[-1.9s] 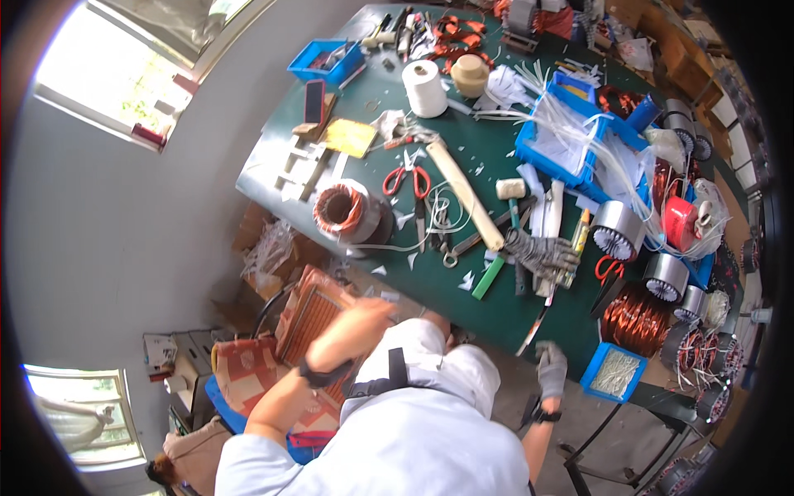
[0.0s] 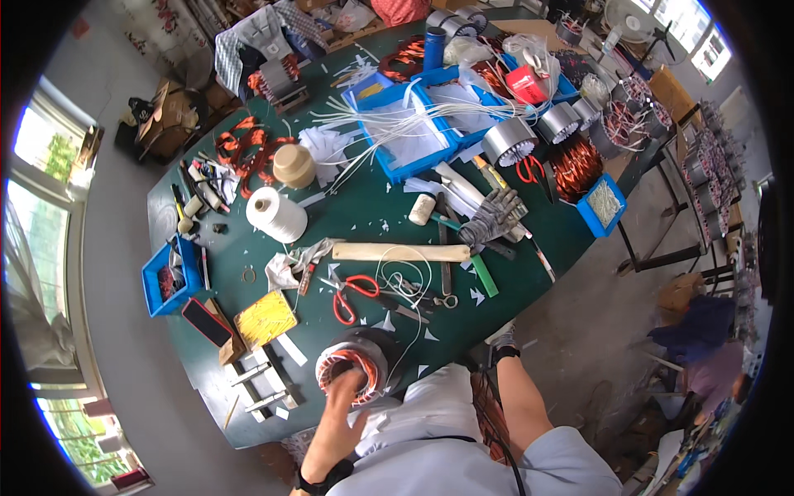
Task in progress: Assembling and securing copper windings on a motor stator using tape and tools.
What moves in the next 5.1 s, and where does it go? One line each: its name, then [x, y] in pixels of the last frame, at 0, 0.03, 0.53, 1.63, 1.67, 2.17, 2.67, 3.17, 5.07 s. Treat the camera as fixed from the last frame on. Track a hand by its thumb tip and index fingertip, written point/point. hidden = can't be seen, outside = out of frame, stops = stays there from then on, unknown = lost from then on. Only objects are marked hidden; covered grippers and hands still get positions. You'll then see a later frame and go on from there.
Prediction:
white workbench drawer: hidden hidden [485, 327] [503, 353] [501, 348] [501, 354] [500, 352] [498, 348] hidden
left hand: [364, 415]/[348, 378] [371, 418]/[364, 386] [433, 401]/[449, 394] [473, 342]/[473, 339] [469, 340]/[469, 336] [476, 340]/[476, 336] [481, 342]/[482, 339] [471, 341]/[465, 354] [247, 475]/[242, 459]
right hand: [511, 312]/[495, 308] [509, 312]/[494, 308] [506, 323]/[493, 317] [529, 364]/[522, 367] [528, 361]/[522, 364] [527, 368]/[522, 370] [529, 365]/[522, 369] [540, 462]/[537, 464] [487, 293]/[481, 291]

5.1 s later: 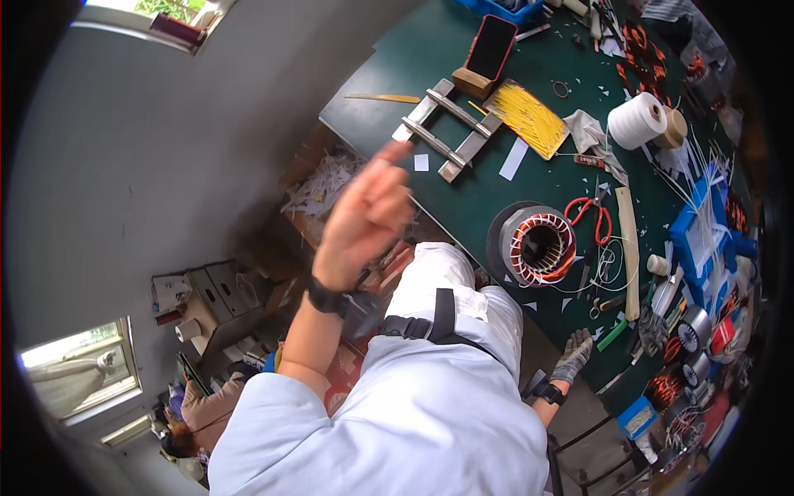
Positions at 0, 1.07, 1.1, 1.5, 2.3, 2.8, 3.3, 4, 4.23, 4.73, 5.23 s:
grey knit work glove: [650, 330] [650, 330] [650, 330] [650, 330] [557, 190] [594, 236] [571, 218] hidden hidden hidden hidden
right hand: [591, 337]/[585, 328] [562, 378]/[558, 368] [561, 378]/[558, 369] [594, 337]/[592, 330] [591, 266]/[604, 252] [625, 276]/[628, 274] [574, 246]/[585, 244] [551, 220]/[561, 210] [533, 217]/[540, 207] [530, 273]/[535, 262] [532, 228]/[538, 220]

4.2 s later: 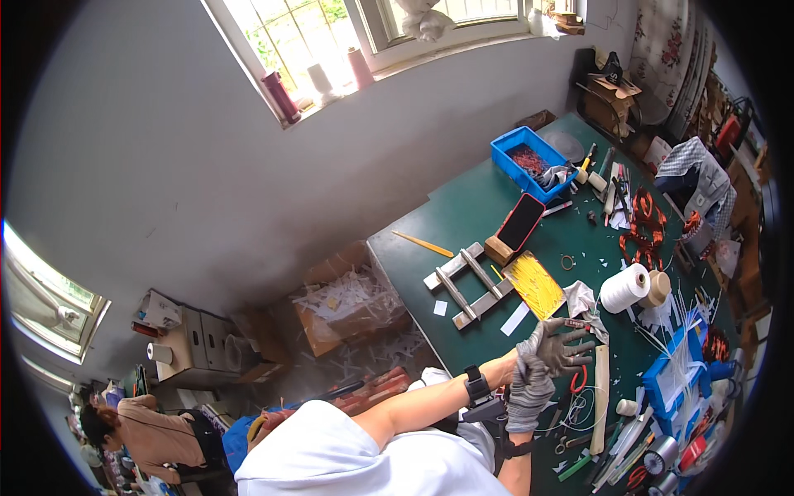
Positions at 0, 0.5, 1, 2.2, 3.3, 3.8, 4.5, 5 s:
white binding cord: [578, 409] [578, 409] [578, 409] [578, 409] [578, 409] [578, 409] [577, 404] [556, 409]
left hand: [552, 323]/[576, 322] [492, 327]/[498, 321] [375, 369]/[379, 354] [343, 336]/[350, 345] [365, 383]/[373, 390] [383, 403]/[392, 404] [511, 393]/[513, 388] [509, 388]/[508, 381]
right hand: [518, 365]/[525, 358] [507, 409]/[513, 401] [516, 376]/[523, 370] [431, 482]/[439, 479] outside outside [569, 421]/[572, 418] [590, 391]/[597, 394]

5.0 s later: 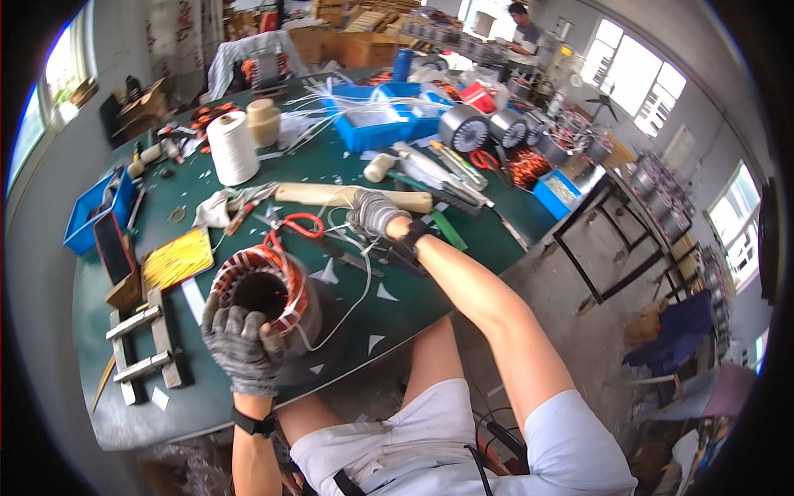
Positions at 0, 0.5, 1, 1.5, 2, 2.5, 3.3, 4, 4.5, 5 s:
copper-wound motor stator: [264, 298] [269, 292] [268, 299] [268, 299] [268, 299] [283, 284] [275, 298] [263, 296] [266, 289] [263, 295]
white binding cord: [366, 267] [398, 349] [343, 374] [315, 387] [328, 369] [341, 372] [309, 373] [403, 294] [345, 362] [313, 365]
thin metal lacing needle: hidden hidden hidden [333, 405] [354, 345] [369, 323] hidden hidden hidden [310, 330]
left hand: [265, 320]/[259, 320] [252, 313]/[248, 314] [260, 409]/[242, 395] [313, 420]/[310, 398] [276, 403]/[254, 353] [271, 296]/[276, 285] [289, 306]/[267, 248] [305, 329]/[302, 303] [301, 326]/[296, 304] [301, 331]/[281, 296]
right hand: [348, 215]/[358, 206] [463, 340]/[451, 345] [370, 324]/[363, 326] [344, 414]/[333, 391] [379, 367]/[375, 360] [391, 347]/[395, 343] [316, 277]/[296, 243] [567, 316]/[548, 298] [330, 318]/[335, 300] [340, 327]/[325, 327]

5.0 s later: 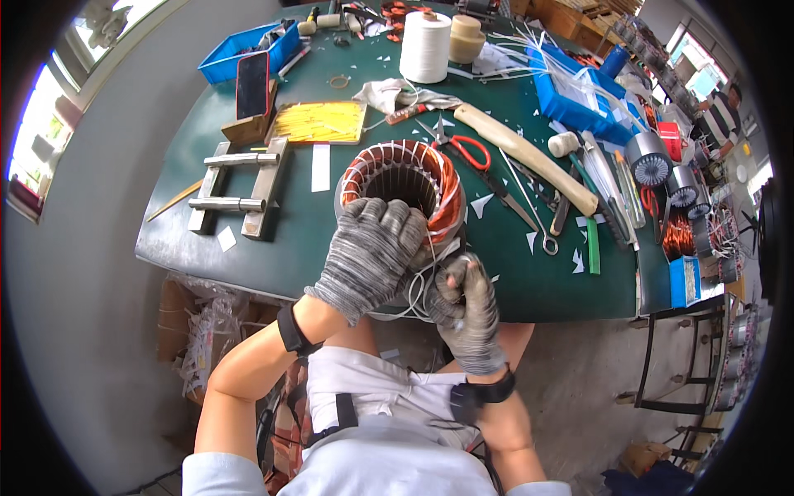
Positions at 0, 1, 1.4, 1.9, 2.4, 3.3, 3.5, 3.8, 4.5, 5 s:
white binding cord: [416, 295] [426, 306] [408, 297] [438, 268] [450, 314] [413, 301] [450, 290] [451, 336] [418, 284] [426, 272]
thin metal lacing needle: [433, 258] [416, 218] [410, 204] hidden hidden hidden hidden hidden [405, 199] hidden
left hand: [416, 252]/[419, 208] [403, 246]/[401, 217] [409, 246]/[394, 155] [412, 247]/[419, 207] [403, 252]/[420, 243] [422, 247]/[419, 226] [419, 241]/[417, 220] [408, 241]/[410, 216] [408, 249]/[407, 186] [415, 245]/[415, 223]
right hand: [465, 273]/[449, 264] [440, 265]/[460, 221] [444, 231]/[452, 190] [486, 272]/[492, 240] [563, 345]/[570, 329] [438, 271]/[422, 272] [499, 331]/[486, 317] [569, 387]/[572, 381] [461, 238]/[474, 203] [450, 276]/[459, 250]

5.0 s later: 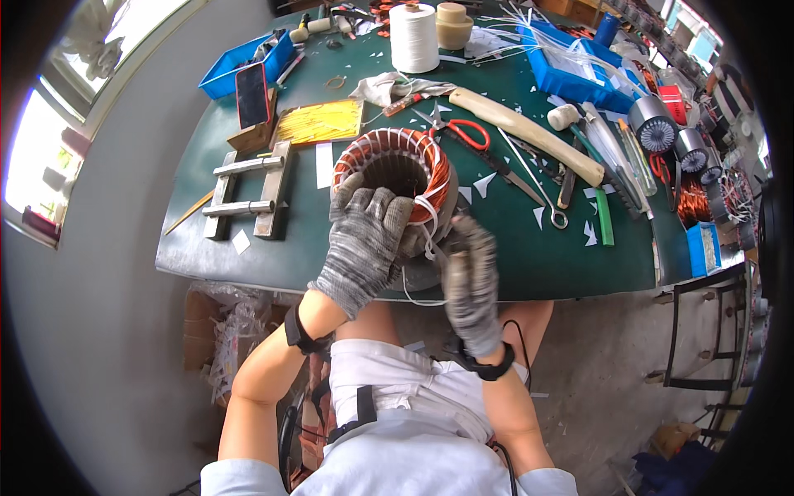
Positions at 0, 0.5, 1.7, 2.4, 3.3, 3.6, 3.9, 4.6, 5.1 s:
white binding cord: [424, 254] [470, 281] [488, 299] [406, 280] [515, 292] [441, 270] [420, 311] [483, 295] [421, 288]
left hand: [410, 228]/[407, 207] [407, 212]/[408, 190] [408, 217]/[408, 198] [403, 216]/[399, 153] [405, 228]/[420, 193] [413, 223]/[415, 188] [411, 225]/[402, 194] [408, 222]/[404, 205] [421, 224]/[423, 189]
right hand: [448, 256]/[455, 229] [598, 310]/[593, 294] [585, 374]/[589, 362] [447, 223]/[461, 187] [616, 364]/[615, 354] [445, 206]/[451, 203] [446, 243]/[421, 228] [581, 375]/[575, 380] [441, 228]/[457, 183]

